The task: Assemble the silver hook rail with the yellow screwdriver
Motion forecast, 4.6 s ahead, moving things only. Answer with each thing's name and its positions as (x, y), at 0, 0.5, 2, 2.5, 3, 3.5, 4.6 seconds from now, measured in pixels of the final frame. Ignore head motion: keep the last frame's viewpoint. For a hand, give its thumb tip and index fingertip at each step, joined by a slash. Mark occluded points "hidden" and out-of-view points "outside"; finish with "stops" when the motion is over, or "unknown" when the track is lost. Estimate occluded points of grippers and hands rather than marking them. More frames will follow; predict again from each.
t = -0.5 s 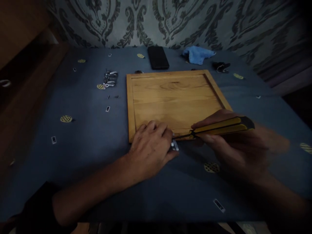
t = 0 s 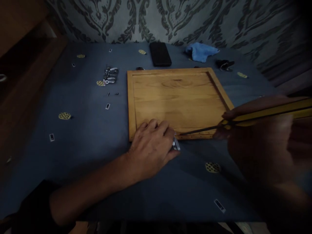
yellow and black screwdriver: (225, 127) (232, 126) (247, 130) (241, 132) (233, 135) (249, 130) (237, 112)
left hand: (176, 151)/(168, 138) (176, 151)/(168, 138) (176, 154)/(168, 137) (175, 154)/(168, 136) (174, 154)/(167, 136) (175, 155)/(167, 135) (169, 146)/(167, 133)

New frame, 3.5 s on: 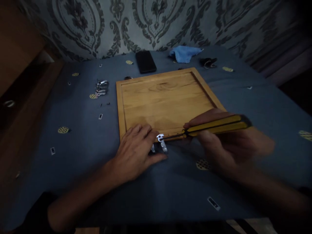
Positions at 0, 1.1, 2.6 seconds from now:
yellow and black screwdriver: (207, 128) (204, 111) (199, 118)
left hand: (166, 156)/(157, 138) (160, 148)/(157, 136) (164, 151)/(153, 139)
right hand: (193, 129)/(187, 129) (198, 108)/(195, 116) (199, 116)/(188, 117)

